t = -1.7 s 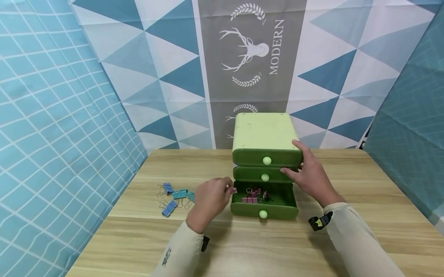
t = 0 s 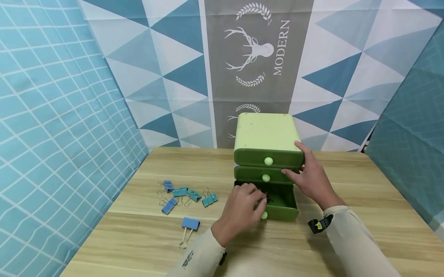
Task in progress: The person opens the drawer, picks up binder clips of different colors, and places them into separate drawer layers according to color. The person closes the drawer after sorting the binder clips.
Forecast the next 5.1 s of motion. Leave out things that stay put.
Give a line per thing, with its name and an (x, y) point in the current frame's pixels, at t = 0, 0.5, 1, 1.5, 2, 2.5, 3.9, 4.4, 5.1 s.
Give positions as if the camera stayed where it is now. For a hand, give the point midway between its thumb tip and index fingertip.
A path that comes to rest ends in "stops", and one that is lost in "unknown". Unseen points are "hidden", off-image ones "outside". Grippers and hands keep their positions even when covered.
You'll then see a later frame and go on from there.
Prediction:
green drawer with round knob: (272, 206) (272, 206) (267, 206) (266, 198) (265, 191) (267, 190) (275, 193) hidden hidden
green drawer with round knob: (266, 175) (266, 175) (266, 175) (266, 175) (266, 175) (266, 175) (264, 176) (265, 182) (267, 190)
left hand: (262, 202) (266, 217) (267, 221) (265, 211) (264, 202) (264, 196) (265, 186) (265, 199) (267, 216)

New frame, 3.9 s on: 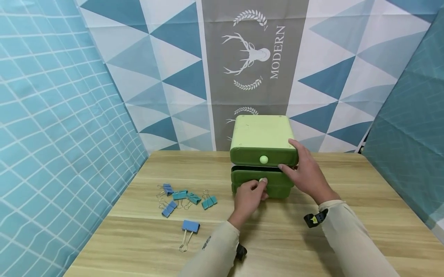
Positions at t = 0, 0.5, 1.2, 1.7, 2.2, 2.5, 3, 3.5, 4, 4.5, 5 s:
green drawer with round knob: (262, 177) (264, 183) (265, 191) (266, 196) stops
left hand: (264, 187) (264, 200) (266, 216) (267, 228) (261, 232) (260, 235) (245, 233) (211, 222) (190, 222) (183, 231) (183, 232)

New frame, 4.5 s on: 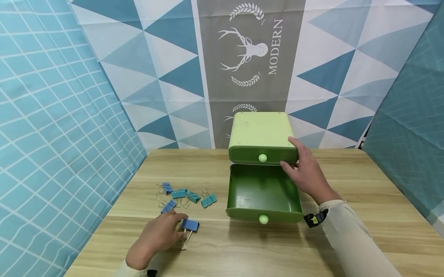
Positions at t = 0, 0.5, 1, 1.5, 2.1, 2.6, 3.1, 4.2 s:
large blue binder clip: (190, 226) (188, 228) (186, 228) (186, 227) (187, 210) (197, 193) (223, 182) (267, 184)
left hand: (182, 230) (182, 231) (180, 233) (181, 231) (184, 215) (193, 199) (220, 187) (258, 188)

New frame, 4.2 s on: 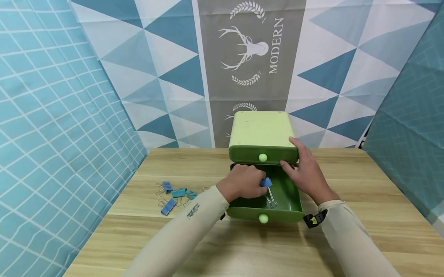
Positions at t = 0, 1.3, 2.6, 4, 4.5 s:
large blue binder clip: (266, 184) (271, 192) stops
left hand: (258, 188) (260, 191) (234, 176) (193, 186) (173, 192)

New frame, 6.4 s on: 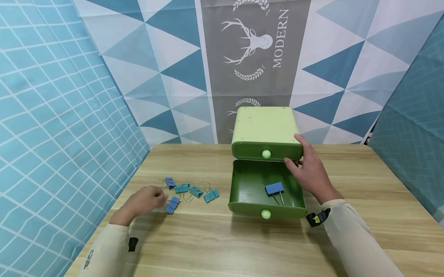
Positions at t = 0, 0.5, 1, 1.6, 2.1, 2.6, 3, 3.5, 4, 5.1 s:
medium blue binder clip: (173, 205) (184, 193) (202, 179) (236, 175) (256, 177) (261, 179) (268, 179) (267, 182) (267, 187) (267, 187)
left hand: (159, 202) (170, 191) (187, 177) (223, 170) (245, 171) (253, 174) (262, 174) (264, 174) (259, 172) (196, 170)

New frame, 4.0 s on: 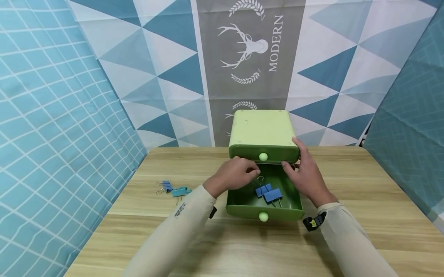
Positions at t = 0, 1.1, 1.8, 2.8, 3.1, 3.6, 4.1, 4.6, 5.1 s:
medium blue binder clip: (167, 186) (167, 186) (167, 186) (165, 188) (165, 188) (166, 190) (166, 188) (176, 180) (189, 179)
left hand: (256, 174) (193, 173) (162, 179) (149, 192) (148, 193) (151, 192) (153, 188) (163, 179) (176, 175)

